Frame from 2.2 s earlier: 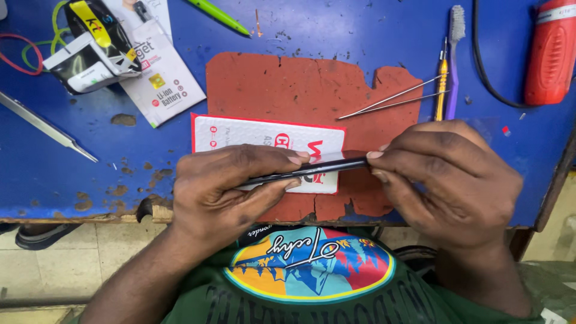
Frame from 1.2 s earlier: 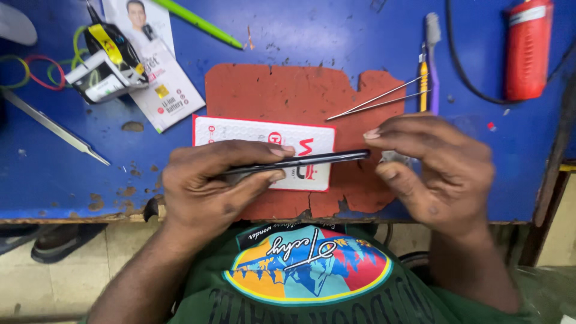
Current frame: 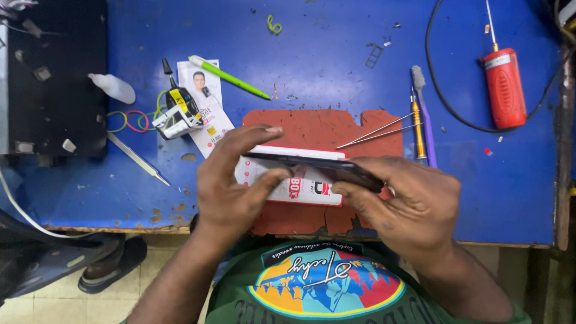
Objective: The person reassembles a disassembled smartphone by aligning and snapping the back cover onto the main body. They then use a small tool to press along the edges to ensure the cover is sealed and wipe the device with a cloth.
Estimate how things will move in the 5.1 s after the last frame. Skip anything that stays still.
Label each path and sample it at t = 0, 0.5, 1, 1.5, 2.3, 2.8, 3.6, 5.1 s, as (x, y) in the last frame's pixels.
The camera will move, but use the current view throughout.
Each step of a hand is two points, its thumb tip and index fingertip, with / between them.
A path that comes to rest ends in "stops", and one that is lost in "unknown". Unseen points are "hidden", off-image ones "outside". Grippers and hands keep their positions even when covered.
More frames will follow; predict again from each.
black smartphone: (313, 168) (326, 173) (325, 175) (328, 179) (330, 175) (334, 174) (323, 176) (254, 175)
left hand: (290, 172)/(270, 131) (343, 189)/(323, 155) (339, 190)/(329, 161) (343, 197)/(341, 168) (350, 187)/(342, 162) (345, 190)/(337, 154) (357, 193)/(330, 160) (245, 175)/(252, 172)
right hand: (342, 188)/(353, 168) (345, 205)/(357, 162) (347, 194)/(359, 177) (350, 198)/(363, 183) (354, 190)/(364, 175) (354, 189)/(367, 173) (345, 184)/(353, 171) (268, 180)/(263, 174)

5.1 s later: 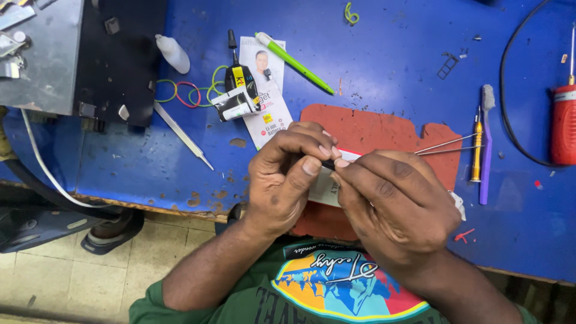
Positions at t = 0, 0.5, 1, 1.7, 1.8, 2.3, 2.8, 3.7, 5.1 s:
black smartphone: (328, 164) (337, 170) (329, 167) (311, 163) (314, 164) (333, 171) (328, 170) (312, 168) (305, 165)
left hand: (318, 162)/(321, 160) (319, 168)/(321, 165) (323, 180)/(323, 161) (324, 169)/(318, 163) (321, 167)/(315, 161) (317, 167)/(311, 159) (322, 169)/(313, 162) (326, 177)/(316, 169) (285, 158)/(318, 162)
right hand: (342, 171)/(347, 164) (358, 182)/(366, 175) (356, 179)/(362, 174) (340, 176)/(343, 169) (345, 186)/(347, 173) (376, 191)/(384, 184) (370, 186)/(374, 182) (337, 178)/(342, 176) (325, 175)/(326, 166)

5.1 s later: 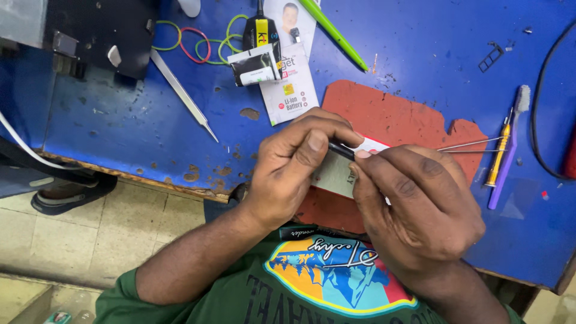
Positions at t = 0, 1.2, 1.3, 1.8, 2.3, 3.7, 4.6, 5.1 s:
black smartphone: (338, 149) (386, 168) (395, 173) (422, 182) (456, 206) (454, 187) (404, 210) (395, 192)
left hand: (321, 139)/(351, 147) (342, 159)/(358, 147) (370, 175)/(368, 153) (426, 178)/(440, 157) (466, 231)/(497, 213) (426, 204)/(445, 181) (389, 216)/(409, 201) (377, 194)/(380, 168)
right hand: (359, 164)/(368, 154) (408, 185)/(417, 165) (421, 190)/(430, 169) (433, 198)/(440, 172) (428, 202)/(434, 180) (510, 209)/(510, 184) (432, 215)/(454, 202) (419, 209)/(430, 190)

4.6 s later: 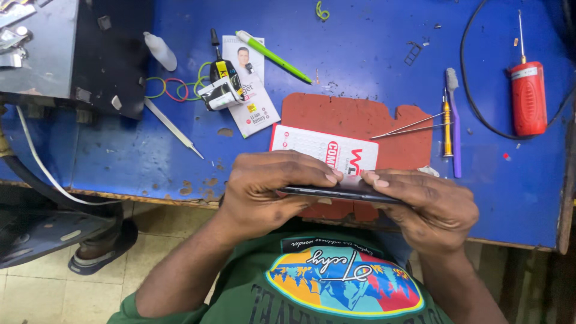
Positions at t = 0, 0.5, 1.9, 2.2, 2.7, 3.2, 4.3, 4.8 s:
black smartphone: (340, 193) (339, 182) (329, 169) (334, 169) (339, 169) (344, 169) stops
left hand: (325, 199)/(330, 181) (317, 184)/(311, 162) (342, 180)/(331, 158) (347, 181)/(340, 158) (353, 179)/(344, 157) (365, 174)/(367, 156) (363, 171)/(364, 155) (364, 170)/(364, 152)
right hand: (375, 198)/(381, 181) (371, 197)/(376, 179) (360, 182)/(367, 182) (364, 182)/(371, 180) (370, 178)/(376, 179) (380, 174)/(383, 174) stops

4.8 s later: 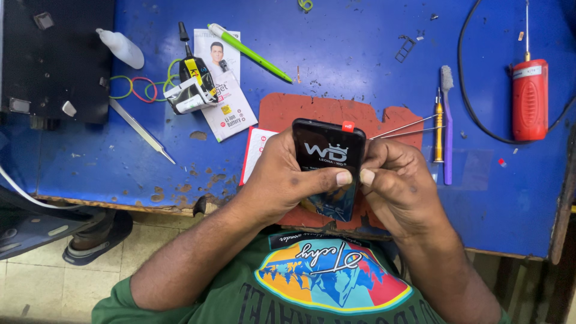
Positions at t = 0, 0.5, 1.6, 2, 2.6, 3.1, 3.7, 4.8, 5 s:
black smartphone: (328, 170) (328, 169) (326, 169) (312, 141) (320, 134) (341, 136) (332, 188) (323, 175) (327, 174)
left hand: (346, 177)/(348, 156) (348, 177)/(351, 154) (345, 178)/(347, 157) (330, 138)/(314, 109) (297, 100)/(312, 83) (310, 125)/(314, 90) (294, 185)/(298, 170) (269, 171)/(277, 147) (273, 181)/(278, 158)
right hand: (367, 174)/(370, 174) (369, 173)/(372, 173) (364, 174)/(368, 172) (361, 163)/(350, 144) (343, 172)/(337, 156) (377, 172)/(380, 148) (372, 192)/(382, 173) (372, 179)/(372, 153) (371, 183)/(375, 165)

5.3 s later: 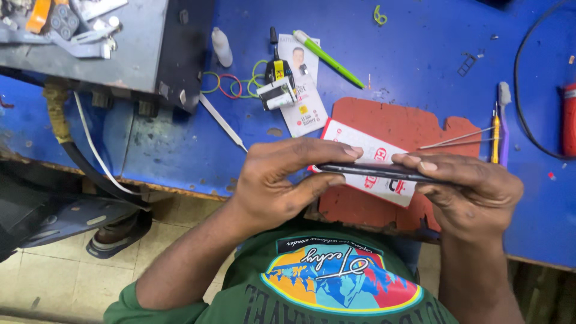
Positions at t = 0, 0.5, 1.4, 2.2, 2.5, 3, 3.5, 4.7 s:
black smartphone: (378, 172) (379, 166) (437, 159) (439, 154) (422, 157) (415, 158) (441, 148) (415, 152)
left hand: (338, 178)/(347, 154) (329, 165)/(340, 147) (432, 167)/(440, 137) (431, 157)/(437, 134) (427, 138)/(425, 123) (421, 132)/(422, 119) (436, 155)/(442, 128) (385, 132)/(395, 121)
right hand: (424, 191)/(430, 171) (396, 176)/(404, 157) (436, 168)/(447, 144) (442, 165)/(454, 139) (444, 150)/(441, 121) (444, 144)/(439, 124) (450, 157)/(455, 134) (426, 166)/(438, 146)

